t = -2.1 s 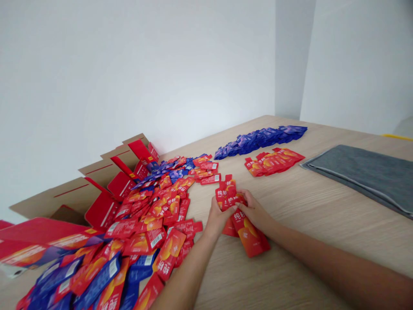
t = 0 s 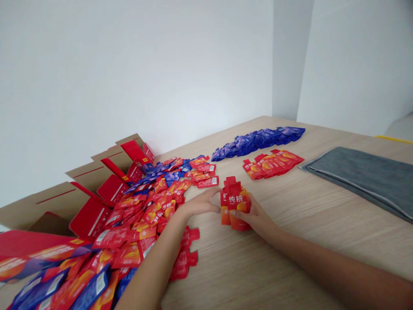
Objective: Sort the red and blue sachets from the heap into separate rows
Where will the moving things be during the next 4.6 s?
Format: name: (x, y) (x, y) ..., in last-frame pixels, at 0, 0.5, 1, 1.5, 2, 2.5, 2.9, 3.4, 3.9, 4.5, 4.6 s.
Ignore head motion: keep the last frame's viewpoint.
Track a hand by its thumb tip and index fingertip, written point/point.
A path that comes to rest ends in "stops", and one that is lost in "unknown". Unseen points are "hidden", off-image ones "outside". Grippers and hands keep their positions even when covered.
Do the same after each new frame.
bunch of red sachets: (235, 205) (246, 197) (244, 196) (245, 199) (240, 200) (234, 201) (245, 179) (246, 171) (245, 171) (248, 171) (250, 169)
red sachet: (208, 182) (208, 182) (209, 180) (217, 192) (226, 198) hidden hidden hidden hidden hidden hidden
left hand: (221, 212)/(226, 192) (232, 180)/(237, 179) (215, 187)/(219, 185) (211, 187)/(206, 193) (231, 211)/(225, 197) (235, 220)/(230, 196) (241, 181)/(234, 171) (245, 177)/(238, 165) (252, 183)/(240, 167) (257, 182)/(246, 168) (260, 179)/(249, 166)
right hand: (231, 209)/(236, 194) (240, 198)/(239, 188) (242, 193)/(240, 191) (242, 194)/(238, 193) (240, 198)/(238, 192) (234, 214)/(237, 190) (237, 178)/(245, 169) (237, 167)/(242, 160) (259, 161)/(254, 160) (266, 170)/(259, 167) (269, 167)/(262, 165)

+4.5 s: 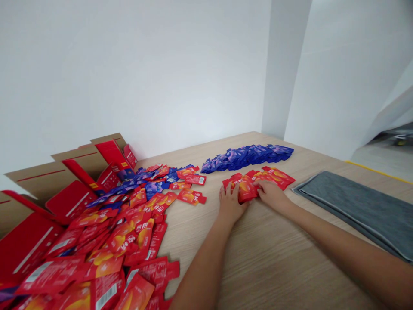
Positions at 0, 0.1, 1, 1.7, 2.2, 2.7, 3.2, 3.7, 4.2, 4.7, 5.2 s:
bunch of red sachets: (240, 188) (242, 186) (242, 183) (241, 182) (241, 182) (231, 184) stops
bunch of red sachets: hidden hidden hidden hidden hidden hidden hidden hidden hidden (198, 244) (209, 239)
red sachet: (192, 197) (192, 197) (192, 197) (192, 197) (192, 197) (192, 197) (180, 191) (200, 220) (194, 225) (198, 247) hidden
right hand: (259, 189)/(252, 185) (262, 186)/(255, 183) (264, 177)/(260, 171) (279, 175)/(276, 166) (261, 185)/(257, 174) (238, 184)/(232, 173) (190, 195)/(188, 193) (208, 213)/(204, 220) (209, 227)/(195, 228) (207, 251)/(209, 239) (210, 248)/(205, 240)

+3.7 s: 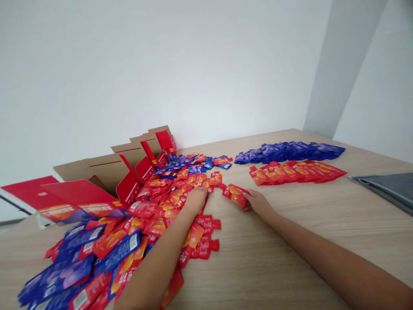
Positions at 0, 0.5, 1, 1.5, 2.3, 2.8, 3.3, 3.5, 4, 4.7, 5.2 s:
bunch of red sachets: hidden hidden (239, 206) (248, 205) (255, 198) (254, 202) (256, 199) (256, 199) (258, 200) (255, 201) (255, 203)
red sachet: (236, 195) (237, 192) (241, 206) hidden hidden hidden hidden hidden hidden hidden hidden
red sachet: (216, 179) (216, 179) (216, 179) (225, 177) (243, 198) hidden hidden hidden hidden hidden hidden
red sachet: hidden hidden hidden hidden hidden hidden (189, 200) (190, 200) (240, 195) hidden hidden
red sachet: hidden hidden hidden hidden hidden hidden hidden hidden hidden (201, 185) (213, 198)
left hand: (203, 194)/(206, 195) (218, 185)/(219, 184) (243, 192)/(240, 190) (227, 173)/(224, 171) (250, 207)/(245, 200) (257, 214)/(253, 217) (194, 200)/(187, 199) (194, 202)/(185, 200) (247, 201)/(240, 200) (209, 190)/(203, 192) (201, 203)/(211, 197)
right hand: (243, 191)/(239, 197) (249, 196)/(236, 195) (248, 211)/(247, 206) (249, 210)/(243, 207) (259, 202)/(256, 195) (258, 207)/(252, 203) (257, 200)/(253, 195) (257, 201)/(253, 194) (260, 199)/(252, 196) (258, 200)/(254, 195) (258, 202)/(253, 198)

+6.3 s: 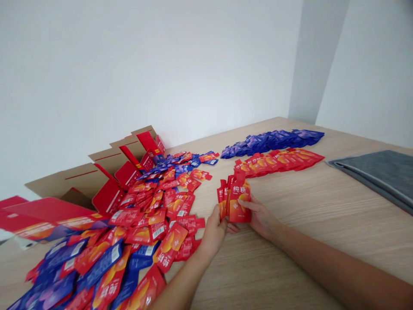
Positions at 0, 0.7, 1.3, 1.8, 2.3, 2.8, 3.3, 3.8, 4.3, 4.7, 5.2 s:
bunch of red sachets: (234, 200) (233, 202) (231, 177) (230, 170) (235, 167) (237, 166) (243, 165) (240, 167) (238, 166) (234, 167) (234, 171)
red sachet: (201, 176) (201, 176) (201, 176) (201, 176) (201, 176) (201, 176) (201, 176) (201, 176) (201, 176) (201, 176) (208, 195)
left hand: (230, 218)/(231, 207) (232, 211)/(225, 189) (221, 173)/(227, 169) (224, 164)/(229, 161) (236, 167)/(233, 162) (244, 179)/(235, 164) (254, 178)/(242, 163) (248, 181)/(237, 165) (243, 178)/(234, 165) (232, 172)/(227, 165) (216, 210)/(220, 205)
right hand: (237, 201)/(235, 186) (231, 208)/(234, 187) (227, 175)/(233, 160) (227, 165)/(230, 158) (243, 161)/(240, 158) (247, 170)/(243, 165) (260, 168)/(255, 161) (258, 170)/(253, 163) (256, 172)/(251, 167) (246, 182)/(239, 174) (232, 209)/(223, 201)

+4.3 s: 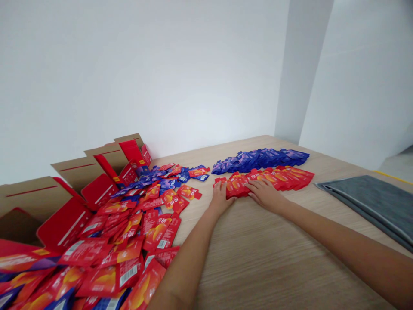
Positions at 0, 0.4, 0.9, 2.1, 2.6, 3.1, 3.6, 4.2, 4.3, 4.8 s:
bunch of red sachets: hidden hidden hidden (231, 233) (230, 224) (234, 237) (233, 230) (231, 230) (232, 228) (234, 224)
red sachet: (190, 193) (190, 193) (198, 219) (231, 231) hidden hidden hidden hidden hidden hidden
red sachet: hidden hidden hidden (208, 243) (224, 223) hidden hidden hidden hidden hidden
red sachet: hidden hidden hidden hidden hidden hidden (151, 225) (167, 218) (189, 221) (226, 223)
left hand: (236, 199)/(227, 183) (224, 191)/(219, 183) (207, 240)/(211, 233) (202, 221)/(201, 220) (231, 234)/(233, 235) (221, 248)/(215, 264) (166, 229)/(155, 227) (166, 211)/(164, 218) (184, 210)/(181, 217) (232, 239)/(227, 244)
right hand: (249, 192)/(244, 186) (240, 205)/(233, 194) (225, 240)/(215, 227) (231, 235)/(225, 228) (234, 226)/(234, 224) (230, 235)/(229, 231) (231, 233)/(229, 223) (232, 232)/(228, 226) (233, 232)/(226, 227) (235, 230)/(230, 226)

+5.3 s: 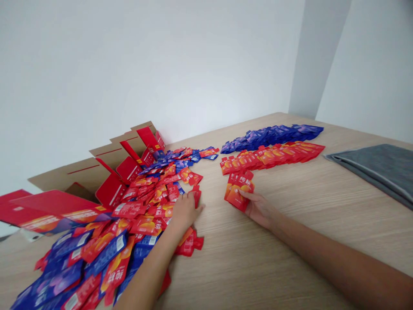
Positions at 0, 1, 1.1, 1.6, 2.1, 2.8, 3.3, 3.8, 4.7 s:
red sachet: (194, 199) (226, 189) (230, 188) hidden hidden hidden hidden hidden hidden
red sachet: (186, 175) (186, 175) (186, 175) (189, 173) (215, 196) (224, 206) (221, 189) (230, 192) hidden
red sachet: (195, 179) (195, 179) (195, 179) (199, 177) (214, 176) (214, 176) (214, 176) (214, 176) (220, 199)

